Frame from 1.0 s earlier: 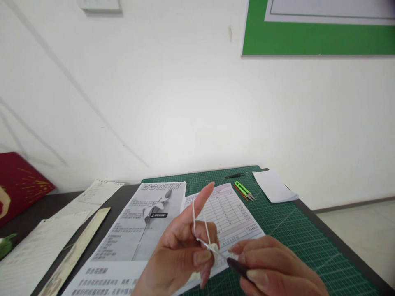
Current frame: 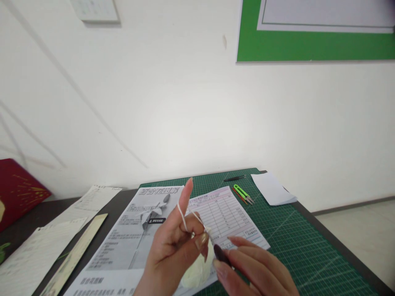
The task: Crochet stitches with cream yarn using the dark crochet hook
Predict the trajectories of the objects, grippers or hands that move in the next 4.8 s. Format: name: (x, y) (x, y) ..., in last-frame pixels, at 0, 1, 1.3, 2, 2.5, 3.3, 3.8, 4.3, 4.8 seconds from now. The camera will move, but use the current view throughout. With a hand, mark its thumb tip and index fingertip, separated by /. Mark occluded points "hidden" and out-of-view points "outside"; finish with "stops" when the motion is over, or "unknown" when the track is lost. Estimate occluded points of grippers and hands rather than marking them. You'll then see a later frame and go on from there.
dark-handled crochet hook: (223, 259) (263, 242) (259, 232) (265, 233) (264, 229) (246, 219) (244, 218) (239, 215) (240, 214)
cream crochet piece with working yarn: (208, 237) (205, 244) (207, 249) (215, 258) (216, 259) (223, 248) (208, 232) (213, 237) (217, 232)
left hand: (202, 231)/(184, 184) (199, 241)/(203, 189) (199, 249)/(209, 193) (216, 251)/(216, 198) (211, 237)/(210, 195) (214, 241)/(210, 194) (208, 222)/(208, 194) (211, 227)/(201, 187) (212, 227)/(205, 189)
right hand: (228, 264)/(214, 268) (254, 244)/(246, 240) (258, 233)/(249, 232) (261, 235)/(252, 234) (261, 232)/(253, 234) (242, 213)/(238, 217) (240, 214)/(236, 214) (237, 210)/(234, 213) (239, 208)/(234, 212)

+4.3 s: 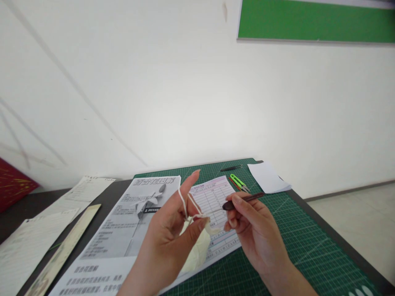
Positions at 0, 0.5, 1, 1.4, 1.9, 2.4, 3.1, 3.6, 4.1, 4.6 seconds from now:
dark-handled crochet hook: (236, 203) (236, 202) (235, 202) (235, 202) (233, 203) (230, 204) (231, 203) (238, 204) (231, 209) (229, 210)
cream crochet piece with working yarn: (209, 225) (212, 221) (205, 222) (204, 222) (205, 224) (214, 217) (221, 220) (233, 229) (226, 237) (226, 237)
left hand: (206, 215)/(195, 175) (207, 215)/(200, 176) (202, 221)/(215, 188) (205, 221)/(219, 186) (206, 220)/(218, 189) (210, 213)/(205, 178) (207, 217)/(202, 181) (157, 185)/(159, 185) (183, 191)/(201, 205) (201, 218)/(192, 243)
right hand: (234, 198)/(230, 201) (236, 196)/(231, 200) (228, 197)/(226, 204) (228, 197)/(226, 203) (227, 197)/(225, 203) (228, 200)/(224, 200) (221, 207)/(220, 206) (230, 216)/(228, 216) (222, 225)/(219, 224) (223, 225)/(220, 225)

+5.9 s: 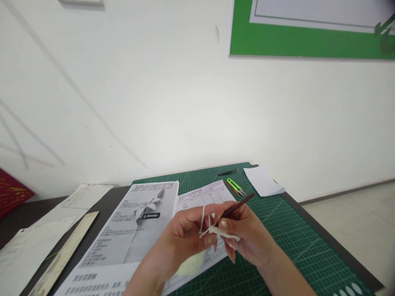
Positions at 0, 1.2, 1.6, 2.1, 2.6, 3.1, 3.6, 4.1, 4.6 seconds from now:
dark-handled crochet hook: (228, 213) (221, 215) (221, 212) (229, 209) (236, 224) (231, 237) (233, 224) (227, 225) (228, 223)
cream crochet piece with working yarn: (222, 234) (201, 232) (200, 225) (203, 216) (201, 218) (199, 226) (199, 228) (202, 230) (200, 239)
left hand: (220, 239)/(225, 209) (201, 234)/(204, 193) (198, 221)/(191, 179) (199, 214)/(174, 178) (198, 212)/(171, 179) (193, 226)/(188, 176) (187, 236)/(188, 179) (198, 231)/(194, 187) (193, 229)/(184, 185)
right hand: (220, 223)/(216, 222) (224, 212)/(220, 210) (225, 209)/(221, 206) (232, 212)/(230, 205) (227, 226)/(227, 216) (220, 241)/(220, 230) (233, 229)/(234, 221) (228, 230)/(227, 220) (231, 231)/(232, 221)

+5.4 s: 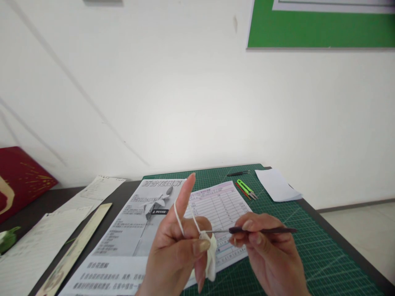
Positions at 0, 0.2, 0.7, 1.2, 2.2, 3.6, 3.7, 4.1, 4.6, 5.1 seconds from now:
dark-handled crochet hook: (248, 231) (251, 234) (253, 240) (250, 234) (245, 228) (236, 215) (234, 214) (232, 213) (232, 215) (233, 217)
cream crochet piece with working yarn: (212, 253) (210, 261) (204, 258) (207, 257) (209, 258) (214, 229) (212, 229) (215, 217) (217, 217) (215, 222)
left hand: (206, 237)/(191, 180) (204, 241)/(196, 181) (198, 256)/(203, 184) (202, 253)/(201, 185) (211, 259)/(210, 192) (215, 220)/(221, 197) (214, 220)/(220, 196) (216, 216)/(209, 183) (220, 214)/(209, 181) (218, 217)/(219, 188)
right hand: (251, 234)/(252, 227) (253, 242)/(253, 240) (258, 246)/(255, 249) (256, 239)/(255, 235) (250, 221)/(245, 225) (239, 211)/(233, 210) (238, 212)/(233, 209) (234, 212)/(231, 206) (217, 224)/(216, 209) (217, 219)/(214, 216)

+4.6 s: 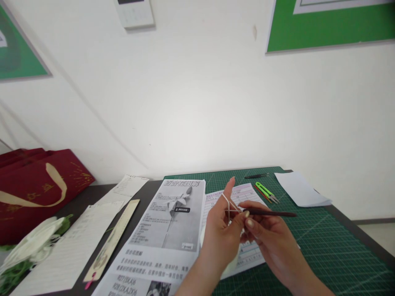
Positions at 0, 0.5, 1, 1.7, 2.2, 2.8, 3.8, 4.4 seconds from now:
cream crochet piece with working yarn: (244, 214) (242, 219) (244, 222) (243, 221) (242, 217) (247, 218) (244, 219) (244, 221)
left hand: (247, 211)/(233, 180) (245, 214)/(243, 187) (253, 218)/(242, 185) (250, 222)/(244, 189) (246, 213)/(229, 178) (245, 214)/(233, 176) (246, 216)/(230, 175) (248, 221)/(236, 182)
right hand: (246, 220)/(242, 207) (245, 216)/(240, 213) (248, 216)/(243, 213) (255, 211)/(249, 209) (258, 213)/(255, 208) (261, 210)/(256, 204) (261, 211)/(256, 206) (261, 212)/(256, 208)

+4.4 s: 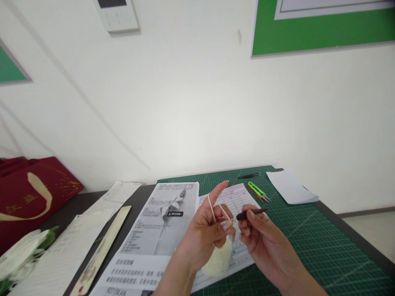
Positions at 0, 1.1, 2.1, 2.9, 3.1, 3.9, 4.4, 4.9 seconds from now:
dark-handled crochet hook: (244, 215) (246, 216) (254, 213) (256, 214) (246, 213) stops
cream crochet piece with working yarn: (231, 224) (240, 224) (236, 220) (223, 239) (215, 240) (225, 234) (233, 227) (234, 221)
left hand: (234, 224)/(225, 184) (239, 220)/(220, 180) (236, 216)/(221, 182) (192, 187)/(193, 182) (210, 190)/(218, 189) unknown
right hand: (248, 214)/(244, 210) (244, 217)/(239, 211) (245, 215)/(242, 212) (246, 225)/(243, 222) (236, 226)/(234, 221) (236, 222)/(234, 221) (236, 218)/(233, 215) (238, 213)/(232, 213)

